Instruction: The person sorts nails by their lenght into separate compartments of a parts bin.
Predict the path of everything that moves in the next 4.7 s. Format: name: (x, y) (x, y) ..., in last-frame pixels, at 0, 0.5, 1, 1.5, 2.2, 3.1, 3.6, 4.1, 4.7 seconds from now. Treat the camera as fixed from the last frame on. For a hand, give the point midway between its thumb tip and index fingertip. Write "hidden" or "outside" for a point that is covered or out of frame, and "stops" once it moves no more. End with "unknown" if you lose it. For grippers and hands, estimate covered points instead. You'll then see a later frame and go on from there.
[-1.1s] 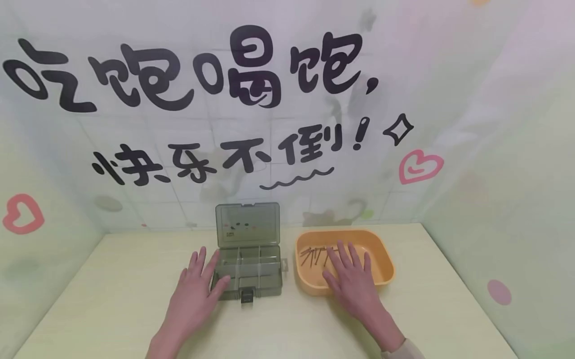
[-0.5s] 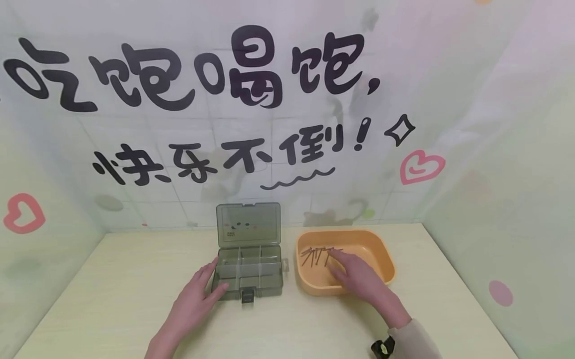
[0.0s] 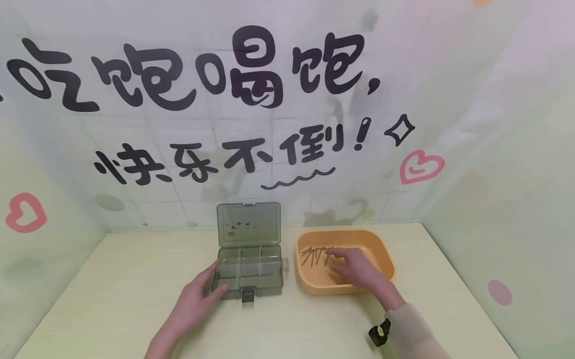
dark metal nail: (338, 249) (338, 249) (338, 249) (336, 249) (335, 250) (334, 250) (325, 249) (309, 248) (290, 253)
right hand: (320, 259) (325, 256) (329, 252) (326, 252) (326, 252) (322, 252) (316, 250) (305, 249) (284, 256)

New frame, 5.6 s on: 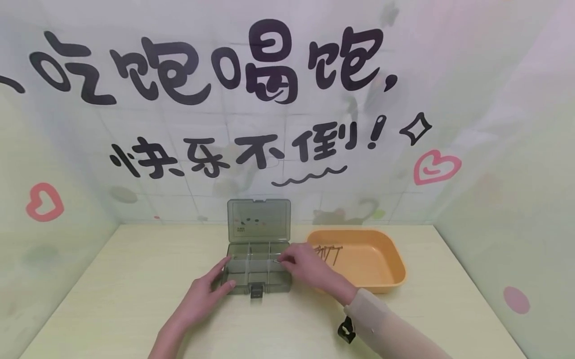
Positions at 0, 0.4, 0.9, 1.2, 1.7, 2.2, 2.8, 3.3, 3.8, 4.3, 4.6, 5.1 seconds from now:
dark metal nail: (278, 261) (278, 278) stops
right hand: (272, 262) (271, 261) (281, 251) (290, 245) (304, 246) (325, 244) (330, 249) (330, 251) (330, 253) stops

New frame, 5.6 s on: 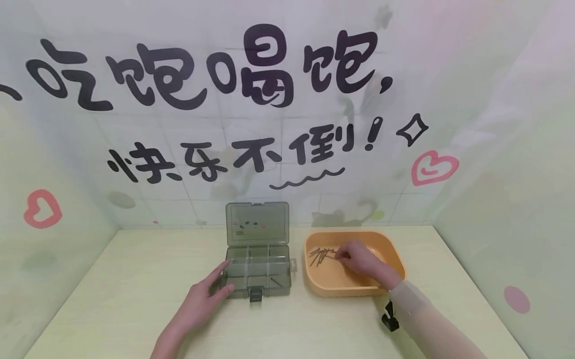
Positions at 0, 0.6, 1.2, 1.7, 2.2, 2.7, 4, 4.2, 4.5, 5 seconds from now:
dark metal nail: (332, 256) (332, 252) (327, 249) (308, 253) (294, 260) (281, 264) (273, 281) stops
right hand: (329, 259) (328, 256) (324, 251) (306, 257) (290, 262) (280, 267) (285, 258) (293, 256) (306, 256) (326, 246)

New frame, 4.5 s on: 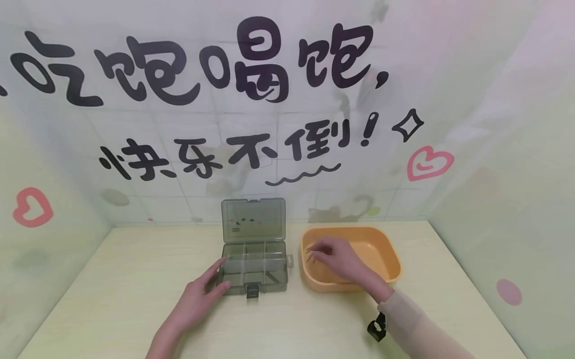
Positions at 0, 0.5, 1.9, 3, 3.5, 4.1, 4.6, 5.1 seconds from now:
right hand: (303, 252) (323, 243) (315, 251) (320, 260) (319, 260) (318, 260) (315, 255) (311, 250)

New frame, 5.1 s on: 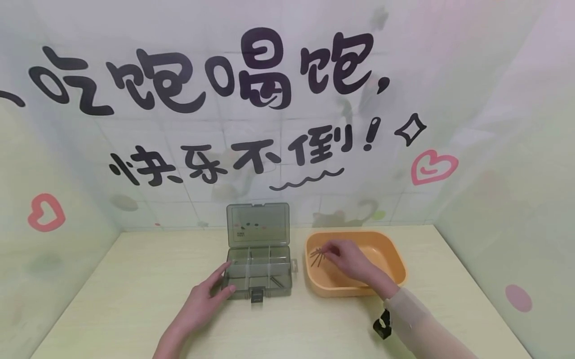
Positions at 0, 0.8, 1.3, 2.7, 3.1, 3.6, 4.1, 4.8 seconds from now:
dark metal nail: (320, 252) (303, 256) (291, 260) (278, 268) (278, 281) stops
right hand: (315, 254) (298, 259) (286, 261) (273, 271) (273, 264) (276, 262) (292, 256) (312, 249)

